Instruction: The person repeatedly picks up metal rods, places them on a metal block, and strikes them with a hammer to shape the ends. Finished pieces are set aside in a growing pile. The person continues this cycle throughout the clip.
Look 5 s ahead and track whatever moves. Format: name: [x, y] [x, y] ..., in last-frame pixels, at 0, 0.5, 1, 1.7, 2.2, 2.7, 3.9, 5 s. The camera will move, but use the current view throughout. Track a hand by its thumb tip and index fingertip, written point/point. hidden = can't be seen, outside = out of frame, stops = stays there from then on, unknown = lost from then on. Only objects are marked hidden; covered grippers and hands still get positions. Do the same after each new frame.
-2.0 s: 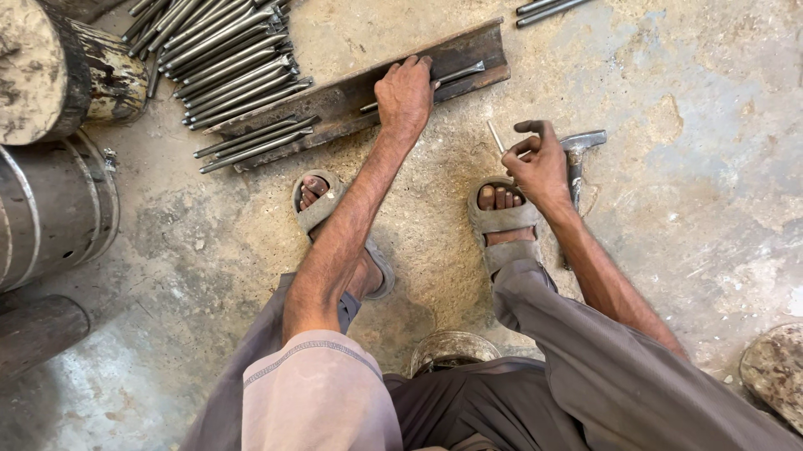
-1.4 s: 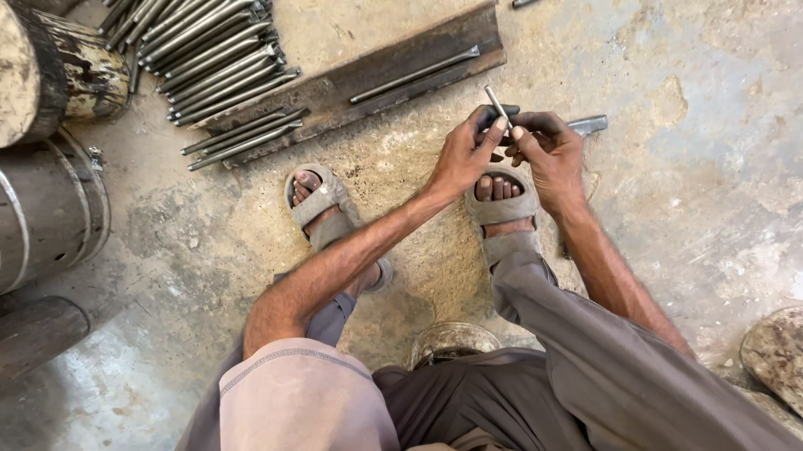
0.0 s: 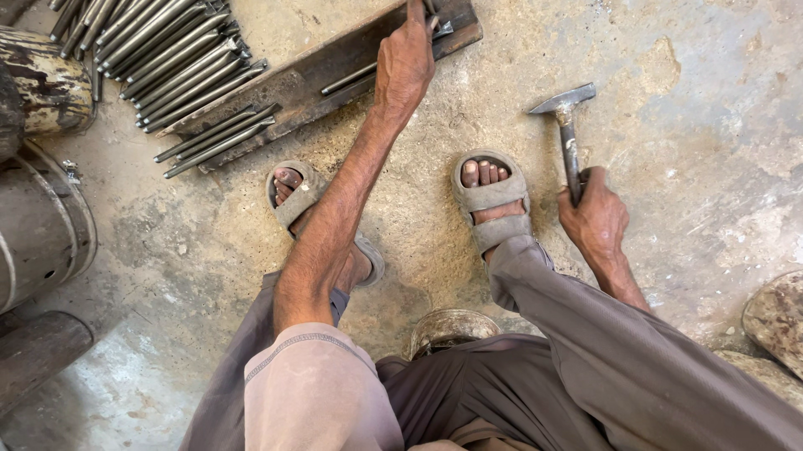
metal hammer with dark handle: [570, 150] [581, 145] [545, 128] [514, 15] [550, 19] [490, 22] [504, 17] [492, 40]
left hand: [432, 19]/outside [429, 21]/outside [426, 24]/outside [424, 25]/outside [423, 14]/outside [416, 34]/outside [420, 37]/outside unknown
right hand: [569, 189]/[587, 183] [578, 176]/[595, 176] [557, 157]/[557, 165] [542, 39]/[550, 57] [529, 37]/[528, 22] [535, 40]/[547, 38] [541, 36]/[546, 64] [529, 27]/[530, 66]

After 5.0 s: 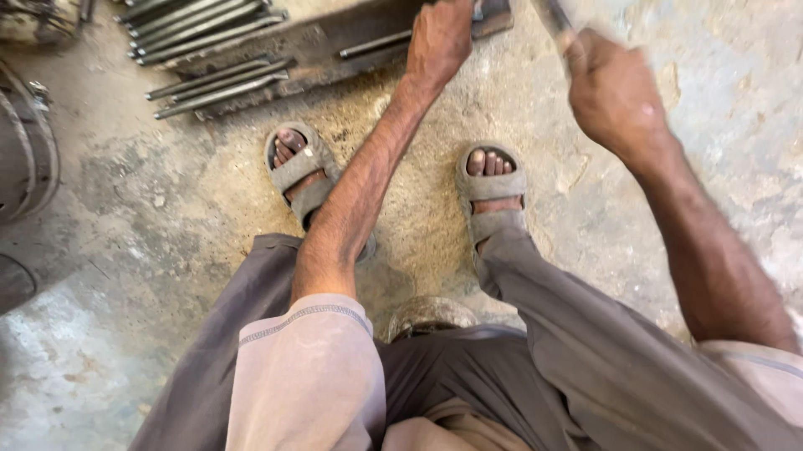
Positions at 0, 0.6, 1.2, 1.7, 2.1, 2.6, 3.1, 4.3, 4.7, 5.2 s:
metal hammer with dark handle: [553, 18] [591, 125] [581, 131] [557, 130] [546, 118] [513, 94] [573, 70] [521, 94] [573, 84] [541, 110]
steel rod with flattened tip: [409, 35] [409, 35] [409, 35] [423, 35] [430, 63] [418, 67] [420, 68] [430, 69] stops
right hand: [591, 11]/[577, 54] [597, 146]/[576, 167] [588, 152]/[572, 178] [566, 151]/[552, 179] [558, 139]/[550, 161] [526, 116]/[528, 129] [564, 106]/[546, 112] [530, 110]/[530, 127] [572, 118]/[556, 121] [537, 117]/[534, 124]

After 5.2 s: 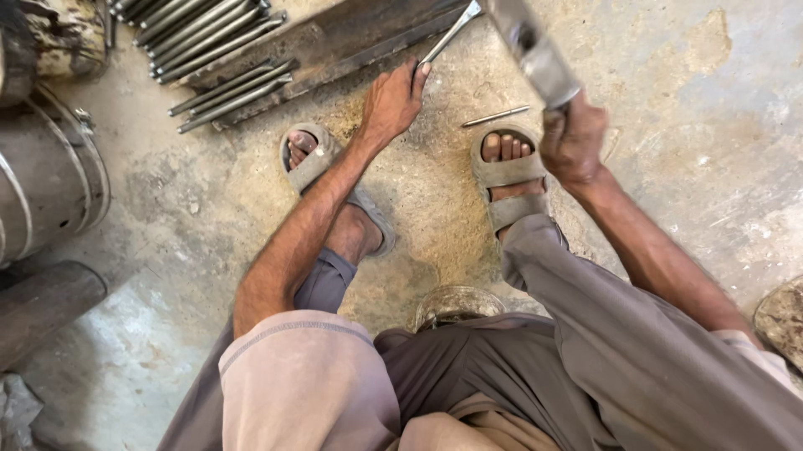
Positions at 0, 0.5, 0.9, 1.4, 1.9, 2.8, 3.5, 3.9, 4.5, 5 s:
metal hammer with dark handle: [552, 88] [576, 100] [575, 103] [578, 96] [503, 68] [516, 64] [582, 109] [585, 106] [584, 110] [590, 114]
steel rod with flattened tip: [430, 56] [466, 46] [492, 56] [453, 34] [437, 54] [435, 55] [505, 56] outside hidden hidden
left hand: [427, 66]/[416, 72] [452, 61]/[448, 92] [473, 59]/[464, 96] [445, 51]/[439, 69] [428, 71]/[425, 81] [430, 66]/[425, 79] [483, 50]/[474, 92] outside outside [215, 261]/[185, 198]
right hand: [546, 97]/[545, 103] [579, 127]/[589, 132] [576, 137]/[593, 134] [577, 128]/[579, 140] [521, 90]/[525, 112] [532, 83]/[542, 95] [584, 141]/[606, 137] [592, 141]/[611, 128] [589, 144]/[614, 135] [591, 169]/[614, 158]

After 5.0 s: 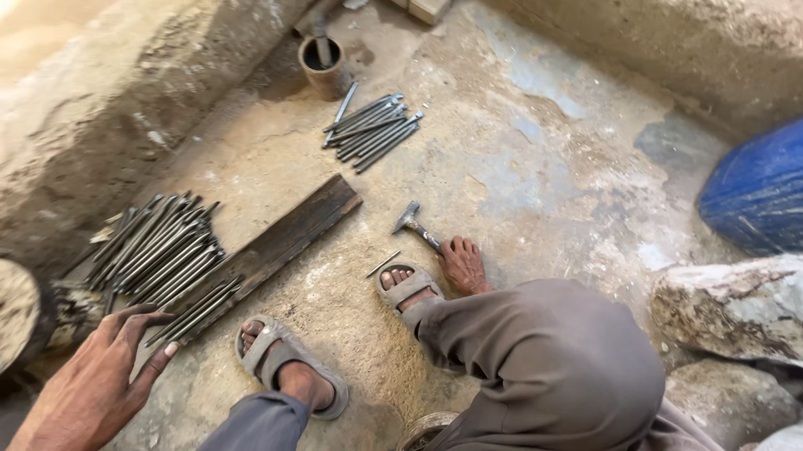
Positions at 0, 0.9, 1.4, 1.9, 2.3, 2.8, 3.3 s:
short thin metal punch: [383, 263] [381, 265] [408, 238] [434, 213] [441, 201] [441, 198] [441, 193]
left hand: [174, 349]/[159, 314] [189, 409]/[181, 385] [200, 378]/[194, 357] [233, 343]/[228, 327] [239, 328]/[235, 313] stops
right hand: [436, 258]/[443, 247] [379, 262]/[370, 254] [389, 248]/[389, 238] [440, 203]/[436, 194] [442, 198]/[437, 191] [443, 192]/[441, 187] [438, 184]/[440, 186]

